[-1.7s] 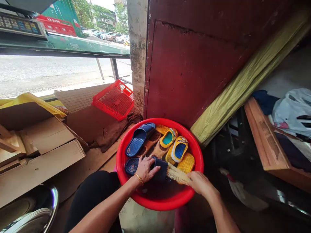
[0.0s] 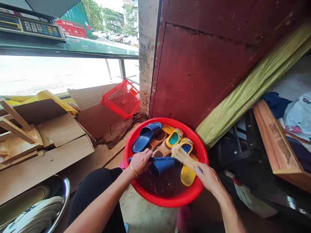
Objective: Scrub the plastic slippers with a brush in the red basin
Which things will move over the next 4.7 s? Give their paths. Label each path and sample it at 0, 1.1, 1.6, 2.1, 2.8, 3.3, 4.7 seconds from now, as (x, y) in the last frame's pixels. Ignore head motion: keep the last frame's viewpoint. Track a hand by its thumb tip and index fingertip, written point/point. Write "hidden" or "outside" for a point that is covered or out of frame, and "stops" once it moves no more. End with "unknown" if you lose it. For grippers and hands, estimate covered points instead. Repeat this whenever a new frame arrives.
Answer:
scrub brush with light blue handle: (187, 159) (166, 164) (169, 162) (171, 182) (180, 153) (178, 165) (165, 156)
dark blue plastic slipper: (155, 164) (161, 149) hidden hidden (172, 156) (162, 156) (165, 158)
left hand: (149, 163)/(151, 161) (158, 151)/(158, 148) unknown
right hand: (197, 170)/(193, 165) (166, 168)/(162, 166) (171, 169)/(167, 162) (177, 195)/(173, 194) (182, 162)/(179, 152) (179, 176)/(174, 167) (172, 172)/(166, 160)

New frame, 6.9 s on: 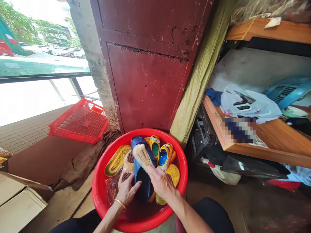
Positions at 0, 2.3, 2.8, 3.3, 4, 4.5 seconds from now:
scrub brush with light blue handle: (146, 161) (139, 199) (148, 199) (157, 198) (149, 185) hidden
dark blue plastic slipper: (143, 175) (137, 169) (144, 170) (138, 167) (139, 166) (144, 173)
left hand: (138, 179)/(137, 176) (127, 171)/(126, 166) (141, 176)/(142, 173) (134, 172)/(131, 164) (133, 179)/(130, 170) (141, 178)/(139, 174)
right hand: (154, 176)/(148, 165) (149, 210)/(142, 210) unknown

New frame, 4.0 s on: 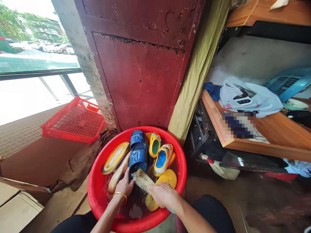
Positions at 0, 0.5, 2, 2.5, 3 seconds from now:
scrub brush with light blue handle: (147, 184) hidden (159, 161) (162, 162) (166, 158)
dark blue plastic slipper: (138, 165) (142, 173) (138, 185) (136, 186) (136, 183)
left hand: (132, 179)/(128, 169) (139, 178)/(137, 174) (135, 181)/(141, 168) (135, 179)/(139, 167) (133, 177)/(137, 166)

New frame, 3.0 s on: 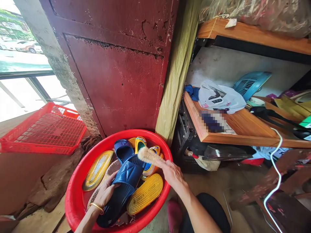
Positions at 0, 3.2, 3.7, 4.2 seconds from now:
scrub brush with light blue handle: (153, 159) (148, 155) (138, 191) (135, 187)
dark blue plastic slipper: (122, 188) (114, 182) (124, 179) (123, 182)
left hand: (119, 183)/(123, 172) (109, 173)/(110, 172) (121, 182)/(117, 175) (123, 179)/(121, 182)
right hand: (165, 169)/(158, 161) (157, 169)/(152, 158) (152, 195)/(144, 194) (143, 197)/(139, 192)

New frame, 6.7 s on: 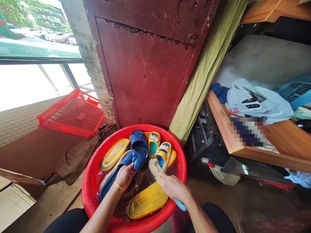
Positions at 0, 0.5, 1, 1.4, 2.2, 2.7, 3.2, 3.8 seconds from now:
scrub brush with light blue handle: (159, 175) (146, 169) (144, 180) (147, 172) (154, 176) (147, 181) stops
dark blue plastic slipper: (124, 171) (125, 179) (125, 178) (122, 179) (126, 179) stops
left hand: (136, 162)/(130, 165) (142, 167)/(137, 173) (141, 167)/(138, 172) (139, 167)/(136, 171) (145, 167)/(144, 167) (145, 171)/(139, 180) (146, 170)/(141, 179) (145, 170)/(141, 178)
right hand: (166, 187)/(158, 173) (151, 184)/(147, 171) (153, 201)/(146, 184) (153, 186)/(148, 173) (158, 186)/(156, 179) (130, 198)/(124, 192) (137, 185)/(136, 191) (147, 176)/(145, 179)

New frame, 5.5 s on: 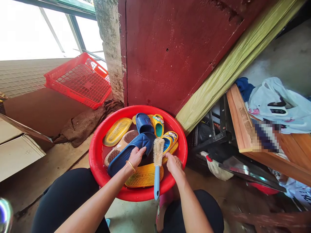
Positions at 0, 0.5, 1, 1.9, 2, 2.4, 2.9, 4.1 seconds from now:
scrub brush with light blue handle: (158, 162) (158, 162) (160, 160) (149, 148) (150, 148) (155, 150) (175, 147) (181, 147)
dark blue plastic slipper: hidden hidden (130, 154) (131, 158) (131, 157) (130, 154) (134, 152) (139, 157)
right hand: (170, 159)/(165, 157) (168, 163)/(165, 163) (156, 161)/(161, 151) (155, 158)/(150, 147) (155, 160)/(149, 148) (156, 161)/(151, 149) (162, 159)/(158, 147) (163, 157)/(157, 146)

